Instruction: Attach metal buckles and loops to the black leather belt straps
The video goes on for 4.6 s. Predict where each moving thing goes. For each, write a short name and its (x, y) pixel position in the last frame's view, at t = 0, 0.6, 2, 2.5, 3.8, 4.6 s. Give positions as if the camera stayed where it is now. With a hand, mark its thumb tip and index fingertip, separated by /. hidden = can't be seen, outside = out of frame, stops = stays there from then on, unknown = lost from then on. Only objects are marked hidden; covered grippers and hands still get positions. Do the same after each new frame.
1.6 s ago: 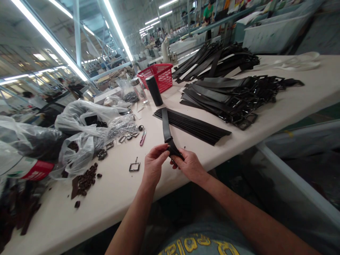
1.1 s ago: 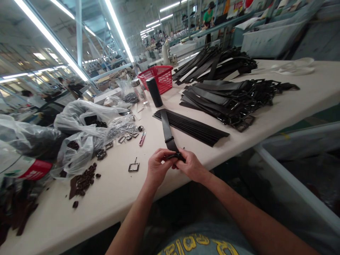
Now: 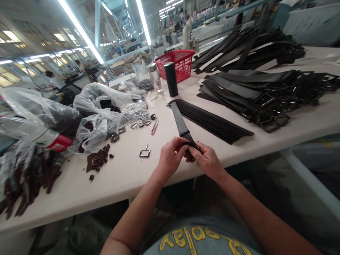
black leather strap with buckle: (182, 126) (176, 134) (175, 139) (237, 81) (231, 89) (231, 89)
left hand: (185, 146)/(185, 145) (168, 133)/(179, 135) (186, 150)/(192, 147) (191, 154)/(197, 152) stops
right hand: (185, 147)/(183, 149) (187, 153)/(187, 158) (188, 154)/(185, 153) (246, 89)/(249, 86) (207, 115)/(212, 114) (202, 117)/(207, 115)

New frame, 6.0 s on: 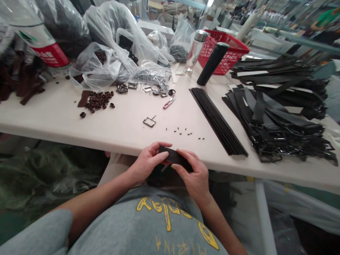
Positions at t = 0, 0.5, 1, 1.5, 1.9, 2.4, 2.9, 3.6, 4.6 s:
black leather strap: (175, 158) (175, 162) (178, 164) (197, 147) (194, 146) (195, 146) (195, 146) (197, 144) (186, 155)
black leather loop: (172, 92) (172, 92) (172, 92) (172, 92) (172, 92) (174, 93) (176, 93) (182, 142) (180, 144)
left hand: (169, 153)/(171, 147) (167, 160)/(171, 148) (172, 169)/(171, 170) (152, 125)/(152, 130) (153, 99)/(154, 100) (175, 95)/(175, 95) (176, 96)/(175, 97) (181, 142)/(172, 138) (182, 139)/(179, 142)
right hand: (174, 163)/(176, 151) (172, 163)/(171, 161) (176, 161)/(174, 161) (195, 148)/(195, 148) (195, 146)/(193, 147) (195, 146)/(193, 147) (195, 146)/(192, 147) (196, 144)/(194, 145) (187, 156)/(183, 157)

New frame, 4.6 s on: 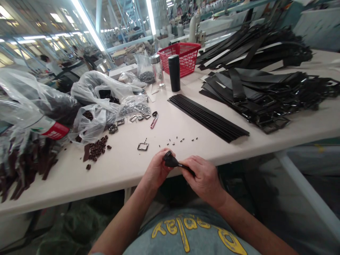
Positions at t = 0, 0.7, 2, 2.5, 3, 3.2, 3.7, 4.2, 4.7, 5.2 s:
black leather strap: (181, 165) (182, 163) (174, 172) (182, 168) (180, 168) (182, 174) (178, 173) (182, 175) (183, 173) (182, 178)
black leather loop: (169, 158) (171, 159) hidden (175, 165) (183, 171) (185, 175) hidden hidden hidden hidden
left hand: (170, 152)/(170, 155) (172, 153)/(170, 153) (174, 161)/(185, 164) (171, 162)/(175, 157) (167, 163)/(169, 158) (169, 166)/(168, 159) (165, 166)/(166, 162) (147, 141)/(146, 141) (145, 143)/(147, 143) (148, 160)/(150, 153)
right hand: (183, 166)/(180, 167) (181, 165)/(177, 161) (179, 170)/(175, 169) (181, 171)/(179, 167) (189, 172)/(191, 179) (188, 174)/(186, 167) (179, 174)/(177, 168) (180, 176)/(178, 170) (181, 176)/(181, 173) (182, 180)/(183, 181)

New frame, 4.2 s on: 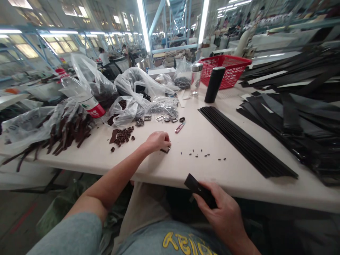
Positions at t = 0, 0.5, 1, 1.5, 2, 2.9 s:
black leather strap: (202, 192) (201, 190) (198, 195) (195, 192) (188, 185) (190, 181)
square metal buckle: (165, 149) (163, 149) (167, 154) (162, 168) (172, 177) (191, 182)
left hand: (169, 144)/(168, 143) (166, 145)/(168, 146) (166, 163)/(169, 156) (156, 179)/(163, 178) (171, 171)/(173, 171) (186, 180)/(188, 180)
right hand: (198, 192)/(199, 185) (199, 192)/(198, 189) (197, 197)/(198, 198) (196, 195)/(196, 198) (189, 190)/(187, 192) (196, 195)/(194, 203)

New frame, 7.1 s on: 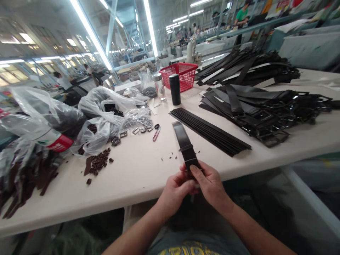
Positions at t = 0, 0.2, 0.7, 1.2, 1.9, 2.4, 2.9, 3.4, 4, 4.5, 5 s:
black leather strap: (186, 147) (189, 140) (186, 139) (184, 139) (180, 141) (179, 140) (180, 139) stops
square metal buckle: (192, 162) (195, 151) (192, 151) (190, 152) (188, 156) (189, 156) (189, 157) (193, 155) (194, 156) (194, 158) (194, 159)
black leather loop: (186, 148) (190, 141) (188, 142) (186, 142) (181, 146) (181, 144) (182, 145) (183, 144) stops
black leather loop: (157, 127) (157, 127) (156, 125) (175, 147) (181, 156) (184, 153) hidden hidden hidden hidden hidden
left hand: (198, 183)/(197, 182) (173, 154)/(174, 153) (157, 128)/(158, 128) (174, 146)/(174, 143) (181, 157)/(181, 153) (182, 156)/(184, 149) (183, 151)/(184, 153) (186, 157)/(186, 153) (186, 160)/(186, 154) (189, 161)/(189, 156) (190, 163)/(192, 157)
right hand: (190, 164)/(184, 168) (194, 153)/(190, 158) (192, 155)/(189, 159) (189, 156)/(189, 162) (184, 160)/(185, 164) (184, 161)/(186, 165) (184, 161)/(186, 167) (185, 159)/(185, 163) (188, 158)/(188, 163) (189, 160)/(189, 162) (192, 164)/(190, 162)

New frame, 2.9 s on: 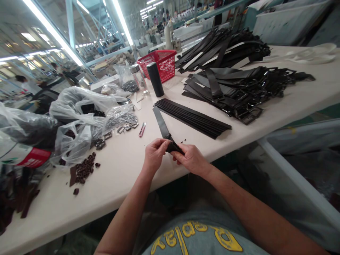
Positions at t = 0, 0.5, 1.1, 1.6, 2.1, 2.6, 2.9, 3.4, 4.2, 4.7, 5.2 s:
black leather strap: (164, 130) (164, 130) (164, 130) (165, 131) (165, 129) (166, 133) (163, 138) (144, 130) (156, 136) (159, 137) (155, 135)
square metal buckle: (175, 147) (178, 145) (179, 145) (179, 147) (180, 148) (181, 148) (181, 147) (183, 148) (183, 149) (180, 148) (177, 149)
black leather loop: (167, 136) (168, 136) (169, 136) (169, 134) (169, 133) (169, 136) (167, 141) hidden hidden (169, 144) hidden
left hand: (169, 142)/(170, 144) (171, 148)/(172, 143) (172, 151)/(172, 145) (174, 151)/(174, 146) (176, 152)/(178, 147) (165, 141)/(166, 141) (162, 135)/(169, 134) (175, 141)/(178, 140) (179, 141)/(186, 141) (165, 140)/(169, 141) (168, 142)/(170, 142)
right hand: (171, 152)/(174, 157) (171, 149)/(173, 153) (173, 149)/(175, 153) (174, 150)/(176, 152) (178, 153)/(177, 152) (178, 148)/(176, 151) (176, 150)/(176, 153) (175, 149)/(175, 153) (174, 151)/(170, 150) (172, 149)/(171, 152) (171, 151)/(173, 154)

